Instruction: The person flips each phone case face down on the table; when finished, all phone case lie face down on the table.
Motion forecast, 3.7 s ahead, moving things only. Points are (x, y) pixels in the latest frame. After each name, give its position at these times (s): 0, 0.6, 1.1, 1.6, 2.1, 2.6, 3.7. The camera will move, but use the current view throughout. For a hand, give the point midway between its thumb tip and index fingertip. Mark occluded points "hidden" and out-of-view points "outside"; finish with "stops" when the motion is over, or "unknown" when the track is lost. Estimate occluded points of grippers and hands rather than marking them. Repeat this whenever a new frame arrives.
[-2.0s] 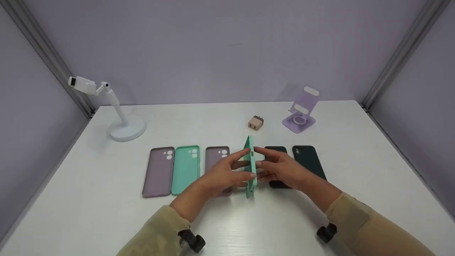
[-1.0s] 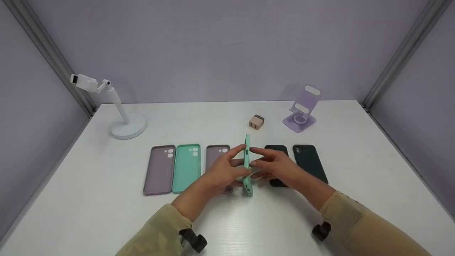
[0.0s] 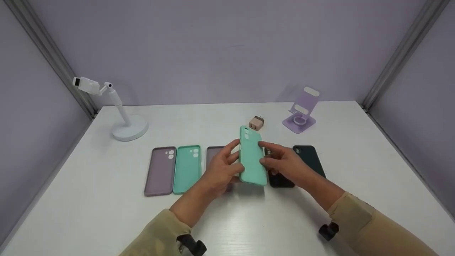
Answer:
mint green phone case: (252, 156) (252, 156) (251, 158) (251, 160) (251, 162) (250, 163) (250, 166)
left hand: (243, 151) (242, 150) (241, 151) (240, 153) (240, 155) (240, 157) (240, 161)

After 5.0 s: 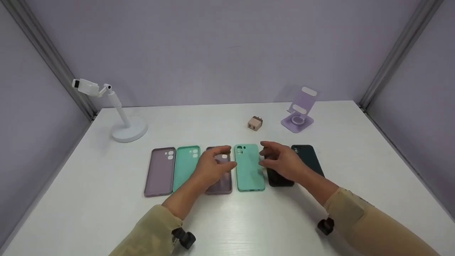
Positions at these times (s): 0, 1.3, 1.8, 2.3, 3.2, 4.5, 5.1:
left hand: (234, 154) (211, 162) (212, 164) (212, 164) (211, 164) (211, 155) (214, 154)
right hand: (260, 151) (228, 161) (227, 165) (227, 167) (227, 167) (226, 169) (225, 165)

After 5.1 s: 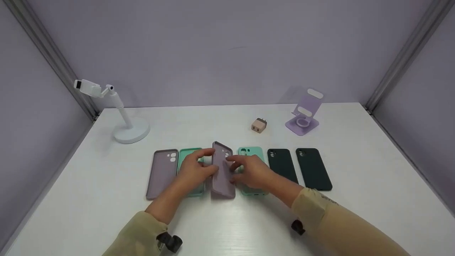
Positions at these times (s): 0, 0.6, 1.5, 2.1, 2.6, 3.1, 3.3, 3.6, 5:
purple phone case: (223, 170) (225, 170) (234, 170) (236, 170) (236, 168) (228, 161) (224, 162) (223, 163) (223, 169)
left hand: (217, 157) (223, 156) (236, 159) (238, 162) (233, 160) (222, 153) (218, 153) (217, 154) (217, 160)
right hand: (228, 168) (230, 156) (235, 152) (238, 152) (243, 150) (240, 148) (238, 149) (237, 151) (234, 160)

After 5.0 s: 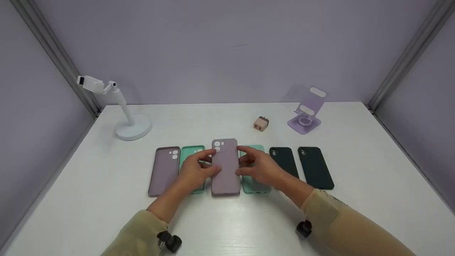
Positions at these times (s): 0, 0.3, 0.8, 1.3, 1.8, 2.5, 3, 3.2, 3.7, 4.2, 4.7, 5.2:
left hand: (219, 158) (219, 158) (219, 159) (218, 159) (219, 160) (219, 160) (218, 160) (218, 159) (202, 149) (182, 152) (183, 157) (185, 160)
right hand: (236, 157) (237, 159) (236, 160) (236, 161) (236, 162) (236, 163) (236, 163) (236, 162) (237, 154) (216, 153) (202, 159) (203, 162)

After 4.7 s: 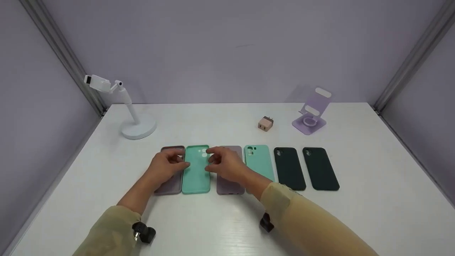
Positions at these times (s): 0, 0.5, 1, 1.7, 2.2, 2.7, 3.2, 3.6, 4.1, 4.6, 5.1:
mint green phone case: (196, 169) (196, 169) (196, 169) (196, 169) (196, 169) (198, 166) (199, 165) (200, 165) (201, 165) (207, 165) (211, 166)
left hand: (188, 157) (189, 159) (188, 160) (187, 159) (188, 158) (190, 152) (193, 150) (195, 150) (199, 151) (207, 154) (212, 155)
right hand: (207, 159) (207, 162) (207, 163) (207, 163) (208, 162) (208, 163) (208, 162) (206, 161) (207, 151) (213, 147) (215, 147)

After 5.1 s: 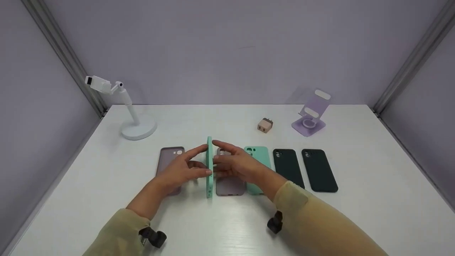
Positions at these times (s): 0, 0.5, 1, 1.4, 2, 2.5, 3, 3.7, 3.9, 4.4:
mint green phone case: (210, 167) (212, 167) (213, 167) (214, 157) (211, 155) (205, 158) (202, 163) stops
left hand: (211, 156) (213, 159) (213, 160) (207, 154) (203, 151) (199, 151) (195, 156) (195, 158) stops
right hand: (214, 148) (215, 149) (219, 150) (224, 143) (224, 143) (219, 150) (215, 154) (214, 160) stops

